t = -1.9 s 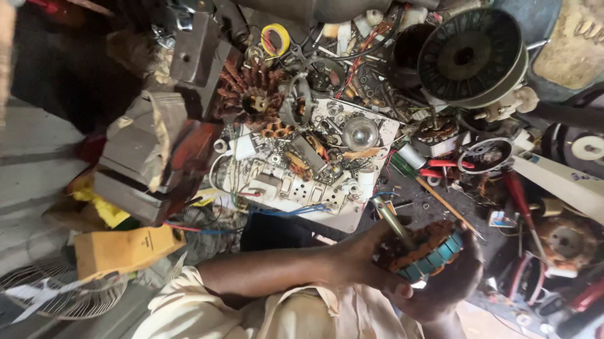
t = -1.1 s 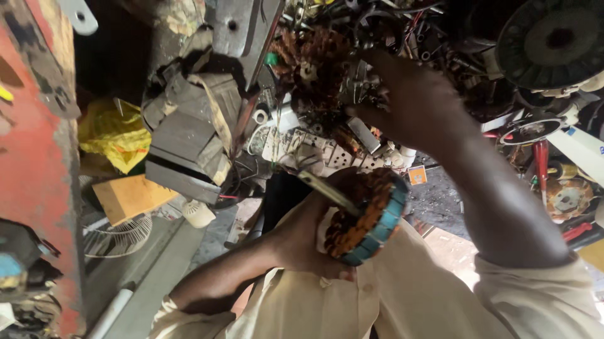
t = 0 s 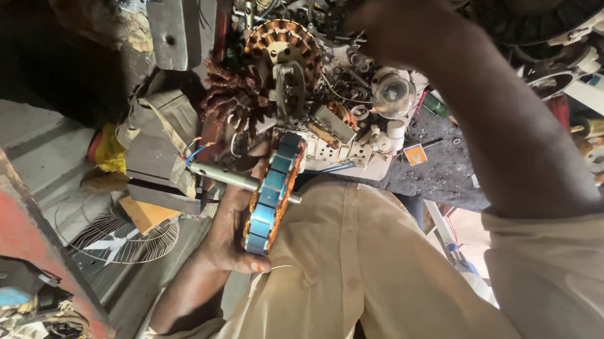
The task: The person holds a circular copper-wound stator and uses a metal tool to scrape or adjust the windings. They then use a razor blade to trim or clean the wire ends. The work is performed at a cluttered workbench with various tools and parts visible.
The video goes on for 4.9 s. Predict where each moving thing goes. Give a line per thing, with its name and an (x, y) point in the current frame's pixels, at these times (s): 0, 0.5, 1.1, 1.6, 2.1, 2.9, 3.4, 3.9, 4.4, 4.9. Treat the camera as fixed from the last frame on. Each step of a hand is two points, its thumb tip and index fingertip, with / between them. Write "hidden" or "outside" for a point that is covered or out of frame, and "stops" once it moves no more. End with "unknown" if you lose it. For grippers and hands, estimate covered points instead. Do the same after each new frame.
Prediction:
blue-rimmed copper-wound stator: (274, 193) (269, 208) (426, 195) (453, 192) (455, 197) (476, 210) (472, 206) (453, 194) (449, 185) (464, 177)
long metal tweezers: hidden hidden hidden hidden hidden hidden hidden hidden (580, 231) (534, 240)
left hand: (263, 268)/(261, 147) (263, 282)/(257, 160) (415, 251)/(413, 161) (455, 230)/(433, 168) (456, 230)/(439, 176) (475, 236)/(462, 189) (475, 232)/(454, 190) (456, 207)/(438, 183) (459, 191)/(433, 175) (472, 177)/(441, 169)

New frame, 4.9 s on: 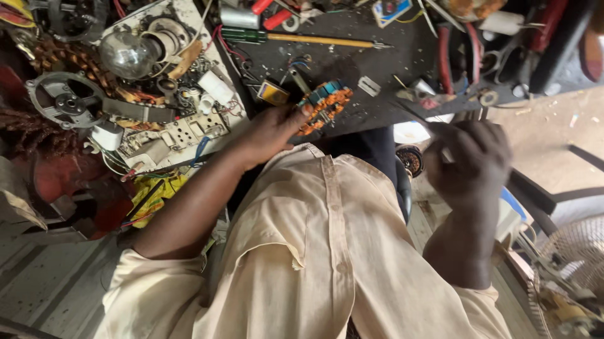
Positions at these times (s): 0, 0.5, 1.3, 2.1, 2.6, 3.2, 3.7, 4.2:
blue-rimmed copper-wound stator: (324, 107) (314, 120) (309, 126) (317, 126) stops
long metal tweezers: (432, 127) (382, 119) (394, 164) (337, 173) (333, 177) (334, 175) (334, 174) (335, 170)
left hand: (307, 109)/(311, 110) (294, 145)/(281, 110) (286, 155)/(266, 126) (294, 157)/(271, 129) stops
right hand: (445, 140)/(441, 130) (374, 102)/(377, 90) (384, 151)/(388, 145) (319, 157)/(332, 155) (322, 154)/(324, 149) (321, 152)/(325, 147) stops

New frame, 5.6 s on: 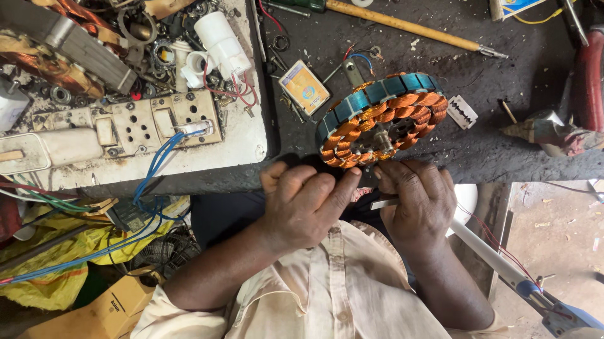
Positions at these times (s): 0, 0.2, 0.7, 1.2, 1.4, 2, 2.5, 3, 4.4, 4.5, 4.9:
long metal tweezers: (394, 202) (395, 202) (398, 205) (500, 221) (471, 209) (416, 208) (414, 203) (416, 203) stops
left hand: (349, 197)/(356, 173) (361, 200)/(371, 175) (361, 197)/(374, 163) (357, 194)/(373, 163) (360, 194)/(375, 163) (361, 197)/(372, 168) (361, 197)/(373, 168) (362, 197)/(373, 167) (361, 197)/(373, 168) (363, 198)/(372, 169) (358, 192)/(357, 173)
right hand: (378, 167)/(384, 160) (375, 170)/(382, 161) (380, 173)/(385, 166) (536, 201)/(521, 195) (451, 182)/(467, 175) (388, 191)/(403, 195) (384, 185)/(397, 188) (386, 183)/(397, 190) stops

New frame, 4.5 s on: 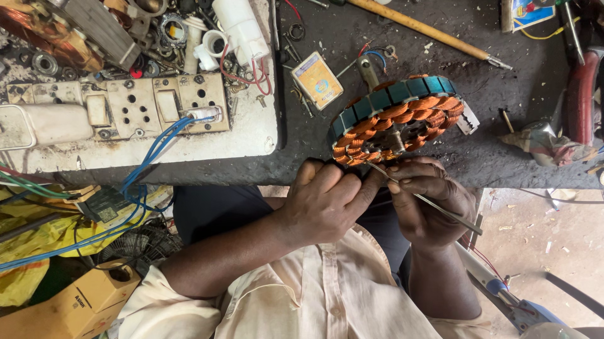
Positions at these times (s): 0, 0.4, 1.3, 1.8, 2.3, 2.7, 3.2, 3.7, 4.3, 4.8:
long metal tweezers: (426, 200) (425, 200) (422, 204) (418, 208) (464, 217) (398, 186) (390, 195) (388, 200) stops
left hand: (368, 195)/(380, 167) (364, 189)/(366, 170) (360, 176)/(364, 157) (359, 180)/(367, 155) (358, 174)/(363, 155) (356, 175)/(363, 152) (357, 174)/(364, 151) (360, 179)/(358, 163) (363, 177)/(366, 158) (363, 181)/(364, 152)
right hand: (395, 182)/(406, 186) (395, 184)/(408, 189) (392, 186)/(407, 191) (390, 191)/(405, 196) (438, 199)/(438, 184) (380, 167)/(395, 158) (375, 170)/(383, 165) (371, 169)/(383, 170) stops

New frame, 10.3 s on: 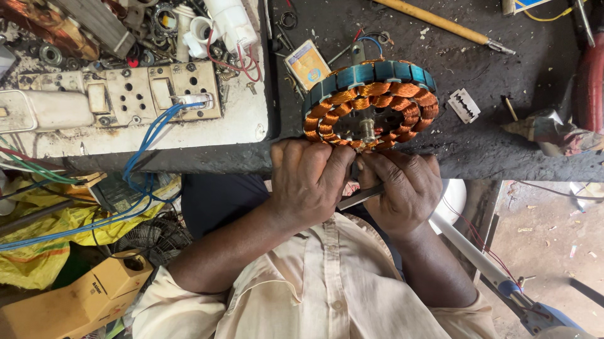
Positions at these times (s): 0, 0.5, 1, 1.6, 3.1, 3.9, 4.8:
long metal tweezers: (374, 191) (374, 193) (375, 192) (372, 191) (376, 194) (419, 225) (425, 186)
left hand: (345, 162)/(351, 141) (354, 168)/(351, 153) (351, 161)/(349, 143) (352, 159)/(350, 139) (349, 163)/(350, 146) (354, 174)/(358, 153) (357, 173)/(357, 158)
right hand: (357, 159)/(367, 150) (359, 159)/(369, 153) (361, 159)/(368, 154) (358, 160)/(368, 152) (358, 164)/(367, 156) (403, 184)/(406, 168) (393, 181)/(424, 174)

